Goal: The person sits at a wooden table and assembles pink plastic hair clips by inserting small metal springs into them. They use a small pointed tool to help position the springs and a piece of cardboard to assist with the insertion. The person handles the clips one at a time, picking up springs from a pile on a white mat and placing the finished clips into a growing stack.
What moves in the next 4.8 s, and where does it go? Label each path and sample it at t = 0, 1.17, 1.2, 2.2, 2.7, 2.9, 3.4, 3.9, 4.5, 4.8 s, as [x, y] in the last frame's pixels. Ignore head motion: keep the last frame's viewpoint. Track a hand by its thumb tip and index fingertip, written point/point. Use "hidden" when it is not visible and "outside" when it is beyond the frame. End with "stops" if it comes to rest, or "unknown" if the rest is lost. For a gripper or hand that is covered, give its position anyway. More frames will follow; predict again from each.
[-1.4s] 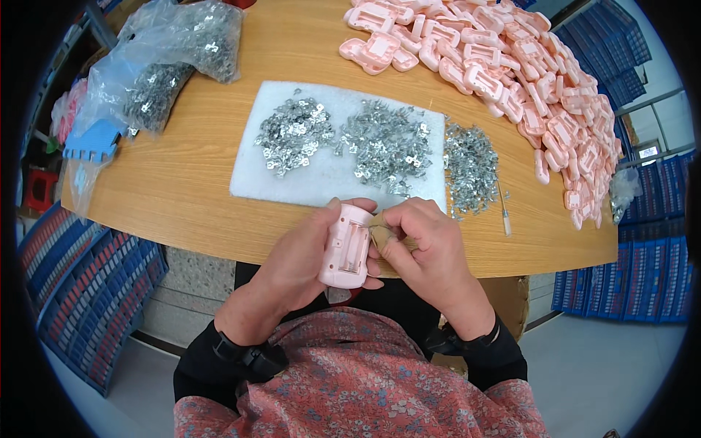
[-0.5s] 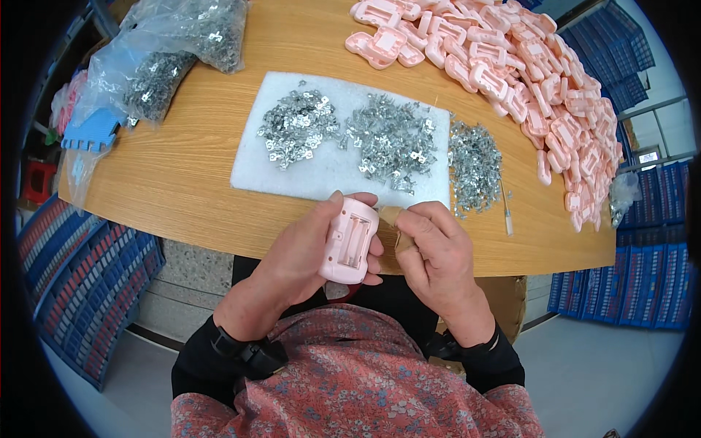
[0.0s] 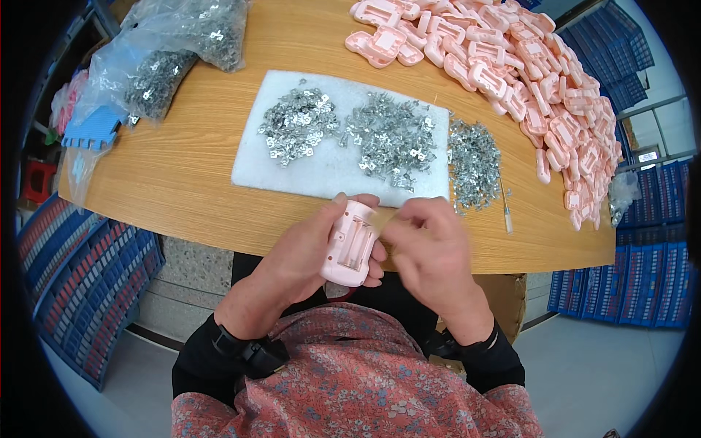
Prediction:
pink plastic shell: [350, 244] [362, 264] [362, 264] [342, 268] [287, 238] [284, 240] [295, 229] [310, 225] [322, 241] [330, 246]
small metal spring contact: hidden hidden hidden hidden hidden [357, 145] [367, 169] [348, 211] [340, 215] [340, 222]
left hand: [338, 195]/[376, 207] [361, 247]/[377, 216] [362, 247]/[377, 215] [357, 239]/[371, 240] [267, 208]/[292, 188] [260, 214]/[290, 189] [261, 197]/[310, 174] [280, 174]/[326, 168] [312, 186]/[350, 191] [313, 191]/[355, 199]
right hand: [397, 244]/[386, 219] [381, 230]/[378, 223] [381, 230]/[379, 223] [375, 240]/[375, 229] [385, 155]/[382, 146] [369, 147]/[370, 140] [372, 158]/[376, 153] [376, 214]/[379, 201] [355, 228]/[354, 210] [362, 213]/[360, 195]

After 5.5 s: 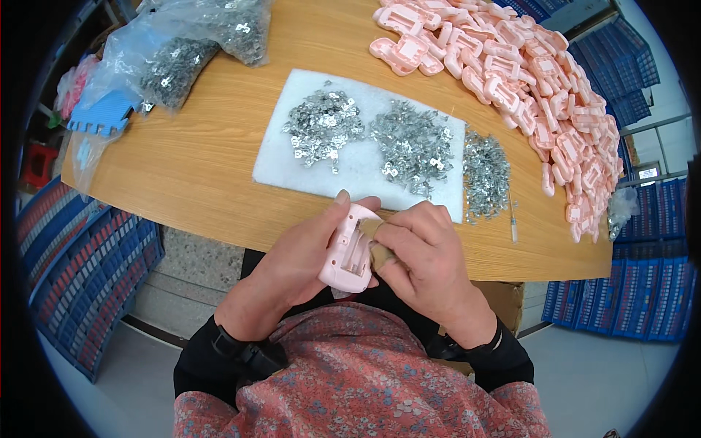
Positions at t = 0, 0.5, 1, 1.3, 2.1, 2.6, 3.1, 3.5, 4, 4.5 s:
pink plastic shell: [352, 250] [357, 255] [373, 261] [373, 259] [348, 257] [420, 291] hidden hidden hidden hidden
pink plastic shell: [409, 54] [409, 54] [409, 54] [409, 54] [409, 54] [409, 54] [409, 54] [408, 47] [417, 73] [375, 86]
left hand: [337, 195]/[379, 209] [348, 198]/[382, 208] [366, 241]/[378, 211] [366, 234]/[379, 208] [351, 228]/[384, 240] [443, 271]/[447, 267] [428, 134]/[423, 138] [414, 60]/[394, 30] [412, 49]/[428, 71] [379, 53]/[400, 83]
right hand: [382, 254]/[375, 229] [401, 236]/[401, 205] [391, 231]/[382, 221] [396, 230]/[386, 222] [396, 242]/[394, 234] [454, 284]/[446, 270] [505, 311]/[505, 308] [544, 280]/[547, 274] [516, 258]/[520, 250] [469, 243]/[471, 233]

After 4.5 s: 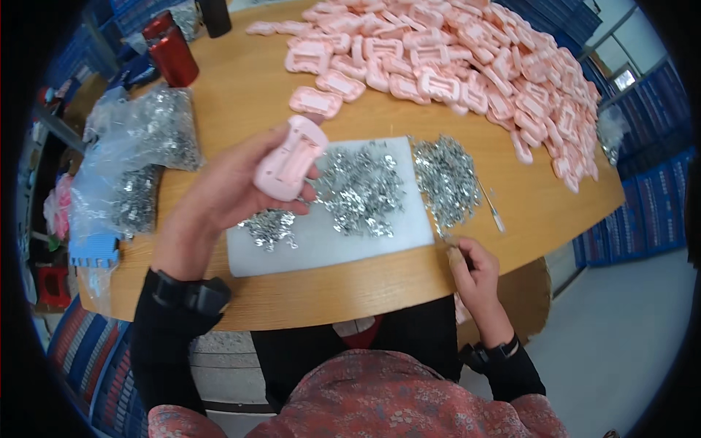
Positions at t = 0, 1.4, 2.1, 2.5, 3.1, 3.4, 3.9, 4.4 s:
pink plastic shell: [291, 159] [361, 251] [350, 258] [369, 269] [373, 288] [372, 283] [378, 281] [378, 284]
small metal spring contact: [448, 240] [388, 248] [402, 249] [398, 280] [403, 274] [381, 264] hidden hidden
left hand: [280, 126]/[316, 140] [386, 256]/[367, 212] [332, 232]/[352, 206] [321, 250]/[346, 235] [360, 262]/[388, 252] [355, 259]/[378, 244] [363, 262]/[378, 244] [364, 265]/[382, 245]
right hand: [452, 254]/[451, 243] [412, 255]/[409, 245] [406, 258]/[400, 256] [406, 286]/[399, 284] [419, 279]/[421, 273] [401, 277]/[404, 265] [404, 279]/[402, 266] [402, 268]/[402, 248]

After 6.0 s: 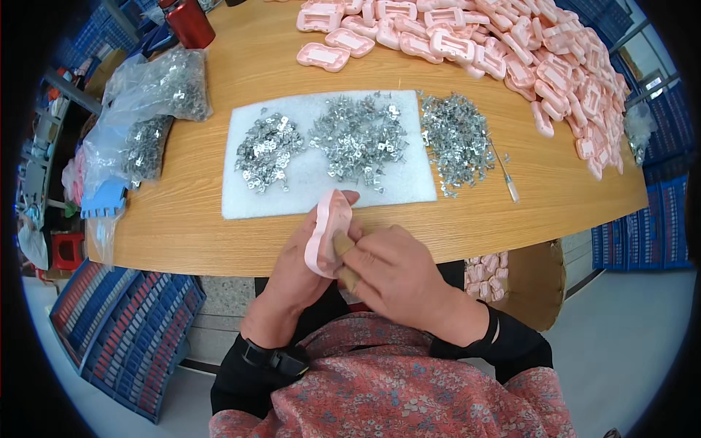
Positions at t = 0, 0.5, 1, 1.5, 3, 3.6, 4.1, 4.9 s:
pink plastic shell: [329, 233] [375, 261] [290, 263] [290, 246] [319, 243] [321, 244] stops
small metal spring contact: hidden hidden hidden [383, 186] [313, 223] [315, 223] [319, 223] [321, 223]
left hand: [334, 216]/[353, 200] [336, 252]/[352, 207] [271, 237]/[311, 222] [268, 213]/[310, 202] [296, 205]/[338, 203] [301, 206]/[342, 205] stops
right hand: [346, 277]/[343, 252] [408, 271]/[401, 251] [368, 170]/[360, 155] [396, 194]/[394, 180] [332, 234]/[324, 220] [334, 231]/[326, 215] [334, 236]/[330, 219] [342, 238]/[334, 220]

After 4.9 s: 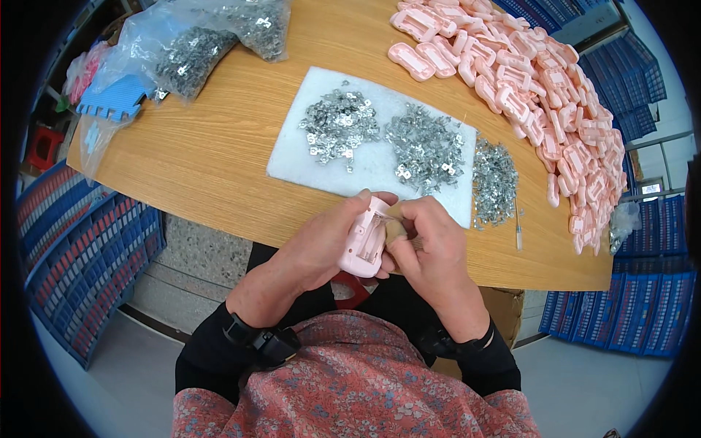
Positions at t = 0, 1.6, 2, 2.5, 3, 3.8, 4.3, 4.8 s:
pink plastic shell: [366, 238] [348, 240] [347, 240] [347, 255] [332, 256] [302, 250] [300, 215] [308, 209]
small metal spring contact: hidden hidden hidden hidden hidden hidden [343, 162] [346, 200]
left hand: [360, 193]/[396, 204] [357, 216]/[384, 211] [357, 216]/[385, 215] [352, 225]/[384, 236] [336, 219]/[358, 213] [303, 235]/[325, 207] [308, 203]/[319, 174] [335, 200]/[332, 175]
right hand: [392, 236]/[397, 218] [395, 244]/[395, 222] [389, 249]/[391, 227] [385, 241]/[388, 234] [390, 188]/[389, 176] [339, 170]/[339, 160] [360, 172]/[360, 163] [369, 209]/[365, 197]

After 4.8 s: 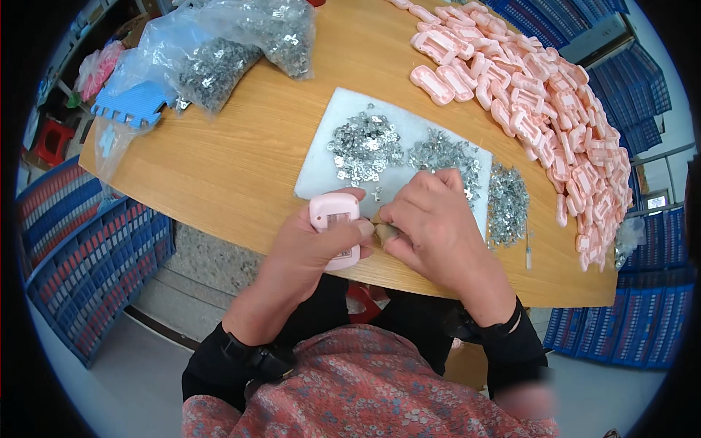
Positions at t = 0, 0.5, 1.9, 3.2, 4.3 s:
pink plastic shell: [335, 230] [357, 244] [380, 266] [384, 279] [394, 275]
small metal spring contact: [372, 223] [397, 241] [403, 249] hidden hidden
left hand: [363, 223]/[358, 198] [386, 238]/[383, 213] [373, 223]/[403, 239] [386, 238]/[404, 235] [393, 237]/[410, 232]
right hand: [394, 232]/[392, 222] [417, 250]/[417, 239] [419, 262]/[422, 248] [412, 264]/[405, 250] [421, 258]/[410, 250]

